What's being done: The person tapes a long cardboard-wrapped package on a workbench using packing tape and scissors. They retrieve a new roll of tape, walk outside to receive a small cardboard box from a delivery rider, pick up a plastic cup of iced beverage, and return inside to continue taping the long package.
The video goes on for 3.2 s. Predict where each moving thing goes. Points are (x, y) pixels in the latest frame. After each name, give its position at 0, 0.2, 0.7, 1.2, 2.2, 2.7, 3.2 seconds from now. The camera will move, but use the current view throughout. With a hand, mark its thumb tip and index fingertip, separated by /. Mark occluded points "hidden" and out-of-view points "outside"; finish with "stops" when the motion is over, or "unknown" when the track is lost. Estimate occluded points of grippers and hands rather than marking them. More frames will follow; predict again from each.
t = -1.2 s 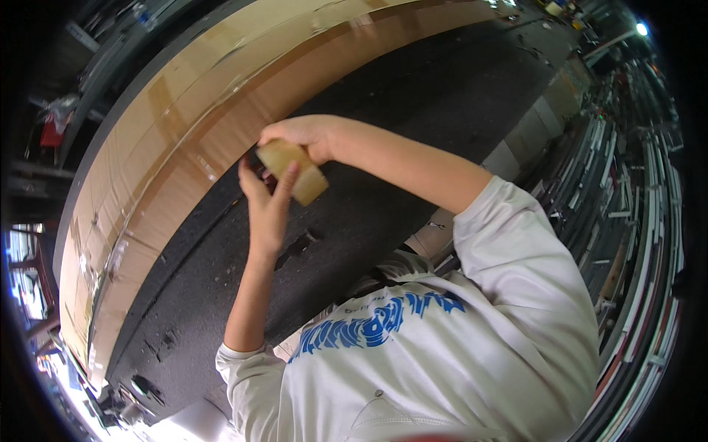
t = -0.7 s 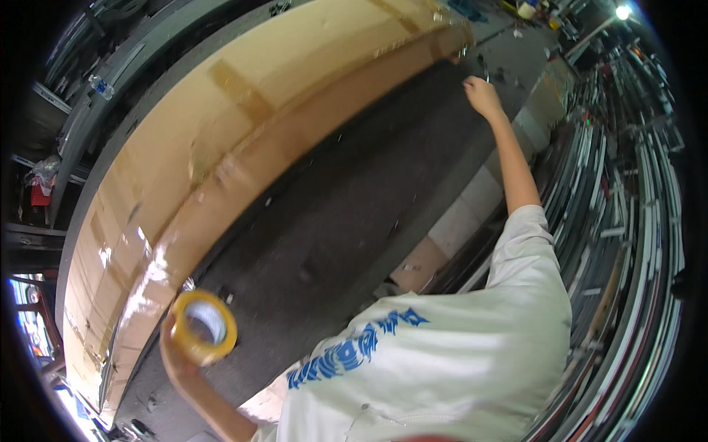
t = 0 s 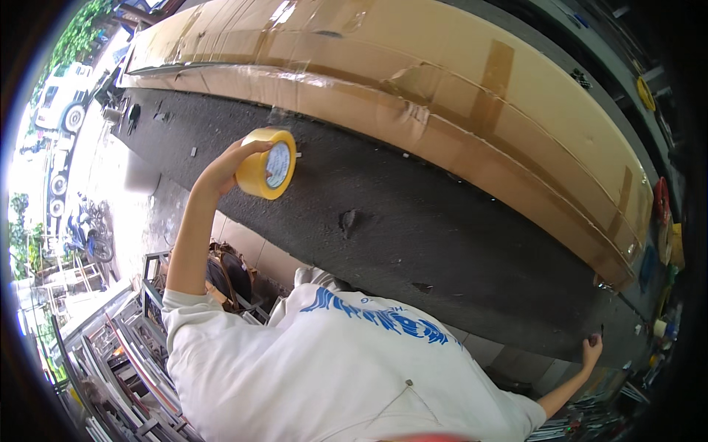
roll of yellowish packing tape: (267, 164) (267, 163) (255, 180) (254, 183) (260, 181) stops
black-handled scissors: (598, 334) (588, 323) (314, 175) (273, 148) (296, 171) stops
strip of clear tape: hidden hidden hidden hidden (322, 61) (310, 43) (298, 54)
left hand: (268, 143)/(267, 143) (270, 141)/(274, 144) (275, 161)/(289, 162) (278, 160)/(287, 153) (311, 229)/(344, 209) (288, 123)/(283, 84) (293, 78)/(306, 56)
right hand: (586, 339)/(590, 335) (593, 334)/(586, 317) (358, 217)/(384, 215) (320, 171)/(350, 169) (333, 71)/(344, 74) (310, 55)/(313, 67) (290, 75)/(290, 82)

